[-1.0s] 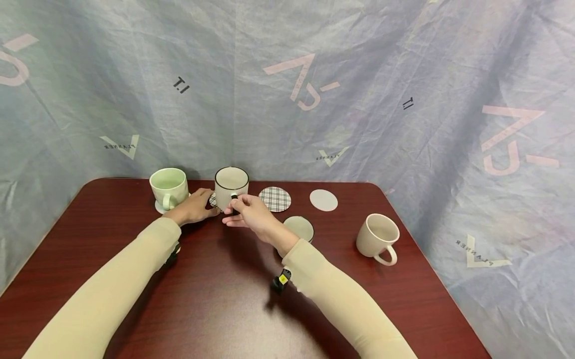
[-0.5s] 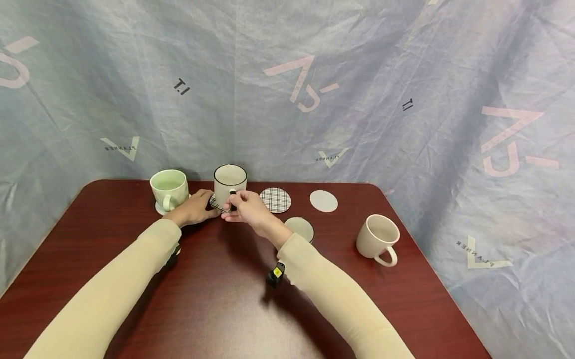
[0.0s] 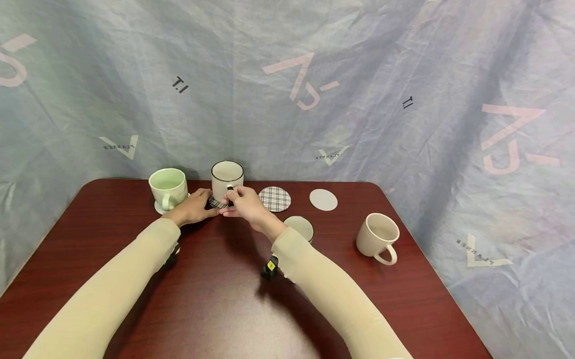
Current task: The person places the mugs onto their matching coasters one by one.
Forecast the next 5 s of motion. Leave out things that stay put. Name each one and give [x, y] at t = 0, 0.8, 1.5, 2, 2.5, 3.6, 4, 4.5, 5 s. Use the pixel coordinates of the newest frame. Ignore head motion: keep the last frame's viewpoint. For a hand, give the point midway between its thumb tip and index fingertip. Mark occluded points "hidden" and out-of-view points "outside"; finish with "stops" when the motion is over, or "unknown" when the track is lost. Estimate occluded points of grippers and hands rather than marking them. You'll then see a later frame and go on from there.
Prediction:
right hand: [226, 196] [226, 194] [224, 196] [223, 198] [224, 200] [227, 198] [236, 193] [257, 185] [282, 190]

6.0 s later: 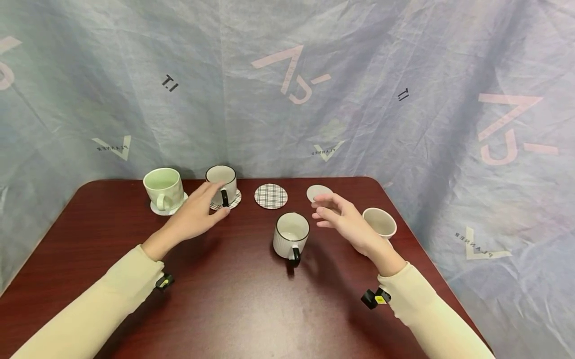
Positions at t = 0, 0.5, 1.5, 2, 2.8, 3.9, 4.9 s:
left hand: [226, 195] [252, 198] [262, 194] stops
right hand: [317, 204] [323, 214] [324, 228] [324, 232] [323, 234] [322, 239] [317, 244]

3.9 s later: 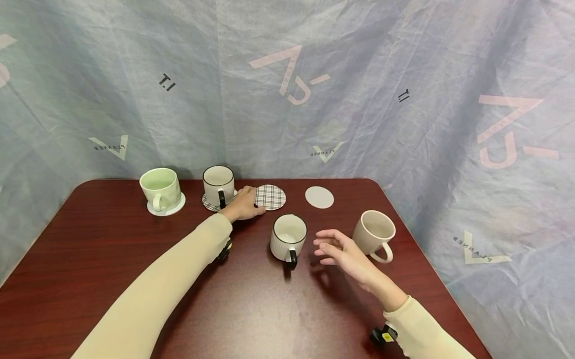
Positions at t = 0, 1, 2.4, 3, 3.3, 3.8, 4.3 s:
right hand: [320, 241] [315, 246] [292, 260] [289, 261] [288, 261] [292, 260] [296, 255]

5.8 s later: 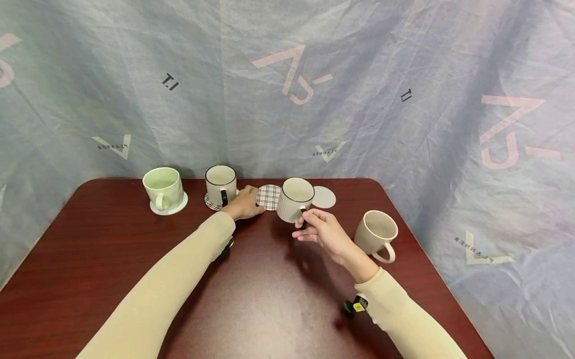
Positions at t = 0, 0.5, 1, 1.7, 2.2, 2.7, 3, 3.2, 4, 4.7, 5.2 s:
white mug with black rim and handle: [295, 199] [289, 190] [286, 185] [282, 180] [279, 178] [277, 180] [275, 180] stops
right hand: [300, 220] [295, 207] [290, 202] [288, 194] [283, 191] [281, 192] [279, 193] [278, 193] [277, 193] stops

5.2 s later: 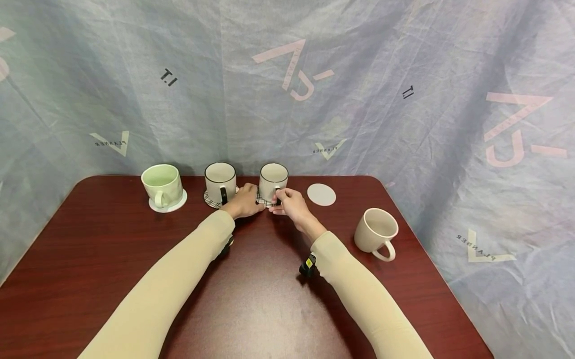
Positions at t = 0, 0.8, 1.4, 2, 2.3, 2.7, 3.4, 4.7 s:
left hand: [260, 195] [260, 195] [260, 195] [261, 197] [261, 198] [265, 198] [291, 197] [313, 199]
right hand: [275, 195] [276, 196] [278, 195] [297, 194] [310, 196] [335, 203] [375, 217] [406, 233]

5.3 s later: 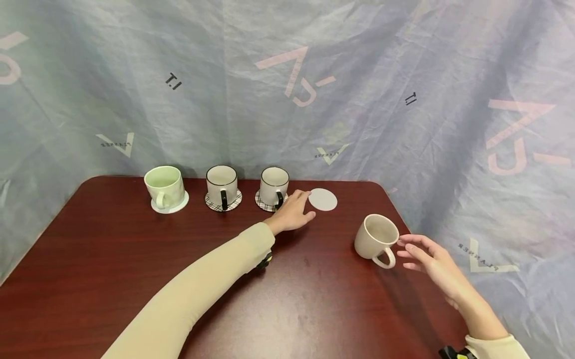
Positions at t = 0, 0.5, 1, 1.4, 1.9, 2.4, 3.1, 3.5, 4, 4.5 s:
right hand: [405, 242] [405, 245] [403, 248] [404, 250] [404, 253] [403, 253] [399, 257] [393, 259] [386, 258] [385, 259]

